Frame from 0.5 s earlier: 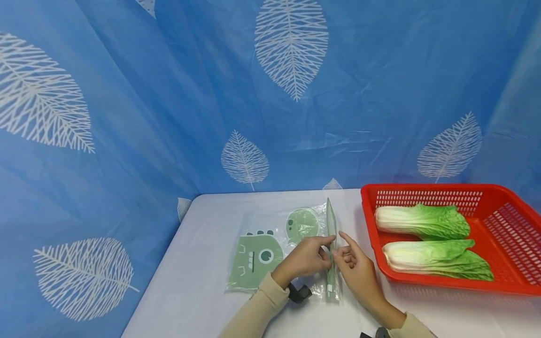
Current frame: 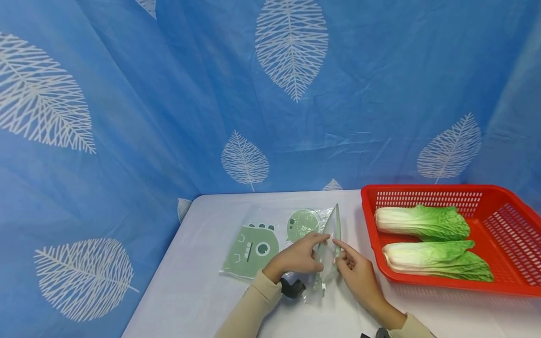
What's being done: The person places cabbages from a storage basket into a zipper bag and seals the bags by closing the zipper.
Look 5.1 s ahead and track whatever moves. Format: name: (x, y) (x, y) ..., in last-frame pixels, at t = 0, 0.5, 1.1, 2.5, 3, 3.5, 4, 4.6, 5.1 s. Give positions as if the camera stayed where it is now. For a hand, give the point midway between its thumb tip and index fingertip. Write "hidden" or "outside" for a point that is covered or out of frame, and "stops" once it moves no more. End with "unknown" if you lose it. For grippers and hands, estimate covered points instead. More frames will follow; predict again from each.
clear zipper bag with green dinosaur print: (284, 248) (286, 236) (286, 223) (285, 229) (280, 226) (277, 226) (277, 224) stops
left hand: (328, 252) (311, 231) (305, 216) (299, 219) (294, 216) stops
right hand: (339, 250) (340, 249) (344, 243) (338, 249) (381, 240) (422, 244) (424, 255) (424, 255) (426, 243)

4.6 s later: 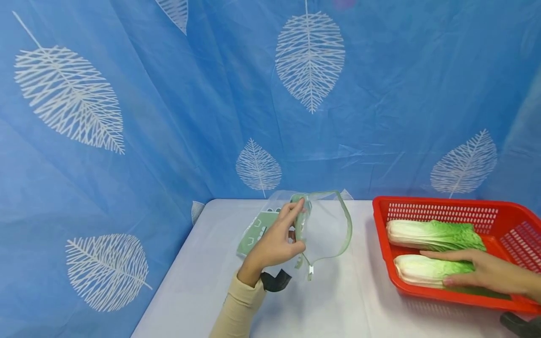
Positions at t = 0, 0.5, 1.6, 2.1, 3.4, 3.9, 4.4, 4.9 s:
clear zipper bag with green dinosaur print: (293, 230) (295, 229) (293, 230) (291, 226) (275, 231) (276, 230) stops
napa cabbage: (449, 274) (450, 265) (364, 231) (353, 249) (326, 265) (325, 267) (321, 273) (325, 269)
right hand: (437, 267) (440, 255) (366, 222) (351, 238) (340, 264) (343, 270) (334, 271) (336, 268)

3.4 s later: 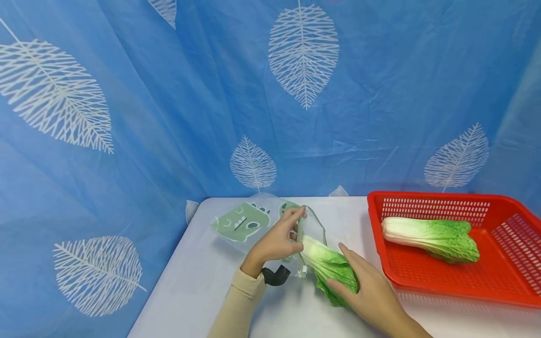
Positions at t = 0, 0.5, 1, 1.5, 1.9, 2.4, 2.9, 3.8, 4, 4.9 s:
clear zipper bag with green dinosaur print: (270, 230) (272, 229) (272, 227) (275, 229) (282, 230) (285, 230) (285, 233) (306, 220) (305, 218) (306, 200)
napa cabbage: (323, 264) (322, 265) (318, 272) (322, 267) (326, 258) (315, 245) (312, 243) (315, 225) (312, 224) (308, 197)
left hand: (305, 224) (306, 226) (307, 226) (305, 226) (306, 226) (306, 223) (310, 223) (285, 200) (282, 198) (278, 178)
right hand: (336, 261) (340, 267) (330, 268) (333, 265) (335, 255) (327, 235) (318, 233) (350, 216) (345, 217) (337, 164)

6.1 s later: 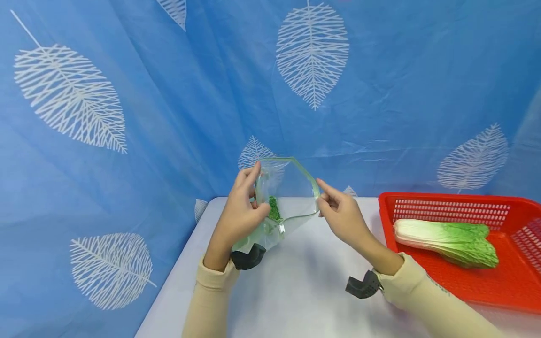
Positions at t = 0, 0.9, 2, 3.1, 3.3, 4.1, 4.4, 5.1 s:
clear zipper bag with green dinosaur print: (274, 207) (291, 234) stops
napa cabbage: (269, 216) (275, 238) (274, 239) (274, 238) (273, 237) (272, 238) (272, 238) hidden
napa cabbage: (445, 240) (445, 240) (445, 240) (443, 237) (443, 237) (446, 238) (442, 229) (375, 232)
left hand: (263, 182) (324, 215) (329, 221) (326, 218) stops
right hand: (320, 187) (353, 237) (377, 249) (410, 229) (410, 229) (411, 226) (412, 215) (367, 207)

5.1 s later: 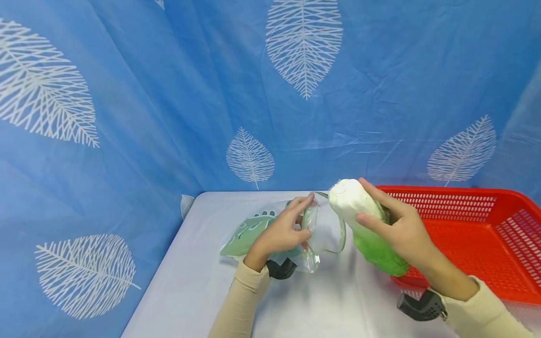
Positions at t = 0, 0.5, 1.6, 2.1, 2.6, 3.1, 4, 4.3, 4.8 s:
clear zipper bag with green dinosaur print: (282, 233) (278, 232) (274, 232) (273, 232) (274, 235) (276, 235) (277, 232) (276, 229) (281, 210)
napa cabbage: (369, 226) (344, 249) (334, 259) (335, 259) (332, 265) (330, 252) (322, 244) (324, 240) (326, 219)
left hand: (314, 212) (314, 213) (314, 214) (313, 214) (315, 218) (316, 218) (315, 215) (308, 207) (276, 187)
right hand: (361, 200) (341, 220) (346, 249) (341, 252) (337, 255) (327, 241) (319, 237) (334, 227) (378, 203)

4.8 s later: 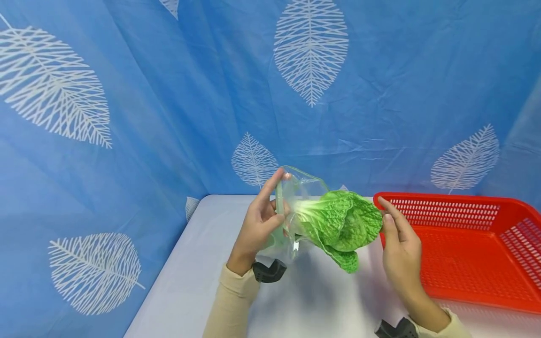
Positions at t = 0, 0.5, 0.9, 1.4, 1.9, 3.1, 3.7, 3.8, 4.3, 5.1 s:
clear zipper bag with green dinosaur print: (289, 214) (303, 210) (303, 209) (308, 191) (310, 176) (269, 226) (275, 243) stops
napa cabbage: hidden hidden hidden (308, 211) (309, 205) hidden (262, 235) stops
napa cabbage: (333, 223) (329, 213) (309, 198) (306, 181) (309, 186) (284, 233) (284, 250) stops
left hand: (284, 191) (287, 189) (280, 186) (277, 159) (277, 141) (304, 207) (305, 257) (298, 264) (298, 275) (313, 283)

